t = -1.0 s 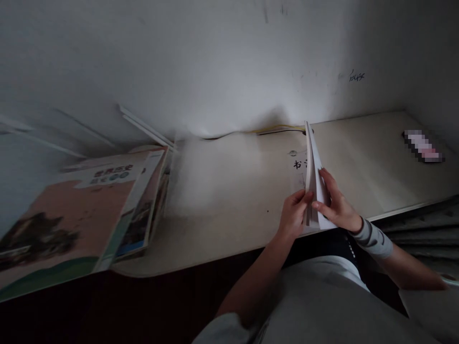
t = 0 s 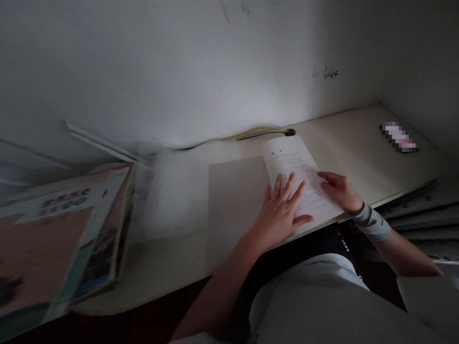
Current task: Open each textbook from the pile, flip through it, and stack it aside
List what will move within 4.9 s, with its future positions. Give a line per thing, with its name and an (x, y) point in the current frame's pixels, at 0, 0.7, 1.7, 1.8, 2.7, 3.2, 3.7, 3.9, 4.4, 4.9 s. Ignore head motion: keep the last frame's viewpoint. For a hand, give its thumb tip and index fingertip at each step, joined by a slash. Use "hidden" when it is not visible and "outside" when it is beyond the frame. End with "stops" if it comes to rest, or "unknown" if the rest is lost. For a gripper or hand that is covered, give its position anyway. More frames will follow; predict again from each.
left hand: (310, 217)/(304, 184) (319, 202)/(310, 179) unknown
right hand: (320, 185)/(315, 176) (324, 187)/(327, 174) (338, 174)/(333, 177) (338, 174)/(335, 176) (332, 184)/(328, 185) (337, 183)/(334, 184) (339, 190)/(335, 182) (340, 191)/(333, 181) (341, 186)/(336, 190) (344, 185)/(341, 187)

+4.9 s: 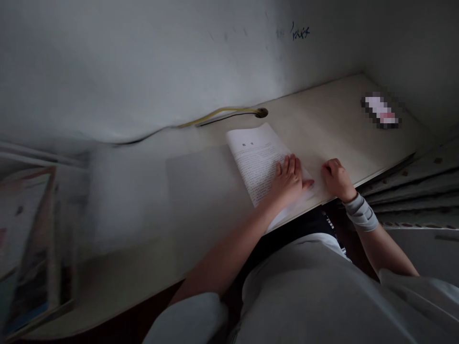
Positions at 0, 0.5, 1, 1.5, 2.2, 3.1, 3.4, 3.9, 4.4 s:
white and green calligraphy textbook: (246, 187) (248, 186) (251, 187) (253, 185) (256, 186) (259, 183) (259, 180) (261, 175) (262, 171)
left hand: (311, 180)/(297, 159) (289, 165)/(293, 148) (295, 165)/(281, 147) (299, 163)/(289, 144) (305, 167)/(297, 148) (310, 151)/(297, 131) (305, 139)/(294, 125) (316, 176)/(305, 152) (293, 153)/(297, 150)
right hand: (324, 169)/(321, 172) (308, 180)/(307, 167) (309, 177)/(309, 163) (309, 177)/(309, 162) (297, 124)/(293, 124) (315, 159)/(317, 142) (315, 159)/(315, 143) (315, 158)/(315, 144) (313, 198)/(315, 176)

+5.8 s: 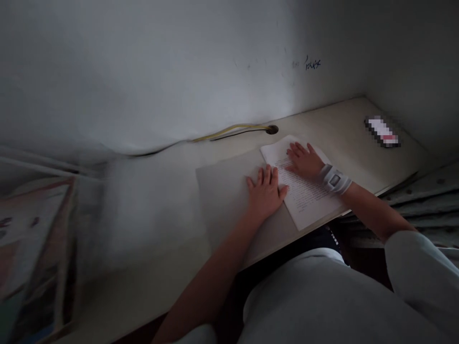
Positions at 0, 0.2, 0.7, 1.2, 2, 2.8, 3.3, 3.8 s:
white and green calligraphy textbook: (277, 188) (278, 188) (281, 191) (281, 190) (282, 190) (288, 185) (283, 197) (247, 210)
right hand: (287, 167)/(289, 150) (285, 168)/(289, 151) (272, 195)/(267, 172) (277, 198)/(269, 187) (278, 200)/(271, 181) (351, 180)/(347, 164) (312, 239)/(302, 185) (260, 204)/(256, 179)

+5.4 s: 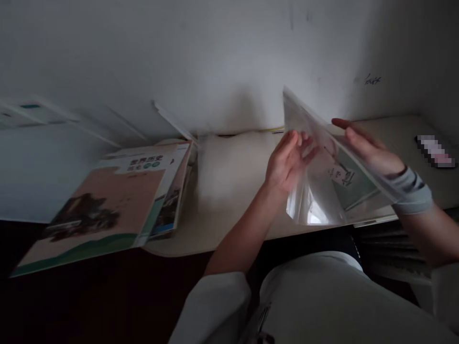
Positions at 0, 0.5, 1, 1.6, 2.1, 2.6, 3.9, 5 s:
white and green calligraphy textbook: (344, 174) (336, 185) (341, 184) (342, 184) (344, 182) (343, 183) (339, 178) (336, 184)
clear plastic book cover: (323, 167) (274, 189) (243, 183) (237, 175) (236, 171) stops
left hand: (292, 129)/(301, 137) (251, 150)/(253, 158) (248, 183)/(244, 172) (252, 185)/(249, 177) (337, 211)/(325, 187) (337, 211)/(324, 186) (339, 171)/(333, 183) (287, 191)/(272, 178)
right hand: (341, 130)/(329, 123) (371, 189)/(368, 171) (308, 195)/(305, 184) (322, 186)/(320, 173) (361, 173)/(364, 170) (365, 172)/(365, 173) (339, 180)/(338, 154) (307, 191)/(301, 178)

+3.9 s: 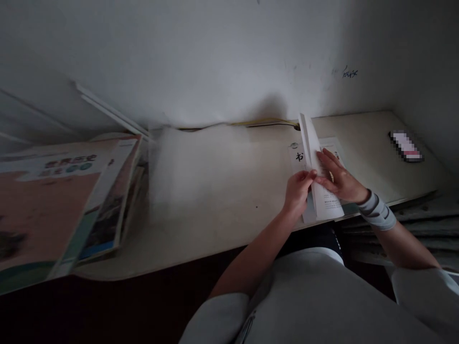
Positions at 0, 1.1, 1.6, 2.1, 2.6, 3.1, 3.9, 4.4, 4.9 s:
white and green calligraphy textbook: (317, 177) (315, 183) (308, 183) (309, 181) (306, 182) (311, 182) (308, 181) stops
left hand: (317, 170)/(312, 182) (265, 191)/(248, 178) (268, 194)/(253, 177) (263, 193)/(254, 177) (268, 194)/(255, 177) (261, 193)/(256, 177) (327, 213)/(322, 199) (326, 210)/(322, 195) (313, 202)/(311, 190)
right hand: (317, 179)/(316, 151) (286, 191)/(280, 177) (271, 191)/(266, 176) (299, 225)/(288, 207) (288, 230)/(276, 209) (280, 160)/(282, 143) (286, 157)/(285, 142) (284, 163)/(283, 143) (283, 164)/(282, 147)

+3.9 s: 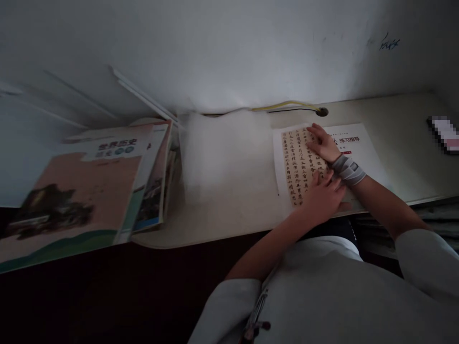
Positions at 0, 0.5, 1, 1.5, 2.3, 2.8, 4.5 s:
white and green calligraphy textbook: (330, 170) (329, 171) (327, 170) (325, 171) (319, 173) (319, 173) (344, 161)
left hand: (350, 204)/(344, 189) (348, 201)/(343, 186) (334, 192)/(332, 179) (332, 192)/(328, 179) (333, 197)/(323, 176) (337, 219)/(325, 186) (352, 147)/(344, 137)
right hand: (306, 144)/(306, 128) (304, 151)/(304, 129) (304, 152)/(302, 133) (303, 159)/(296, 140) (298, 156)/(297, 140) (300, 153)/(300, 134) (402, 86)/(363, 88)

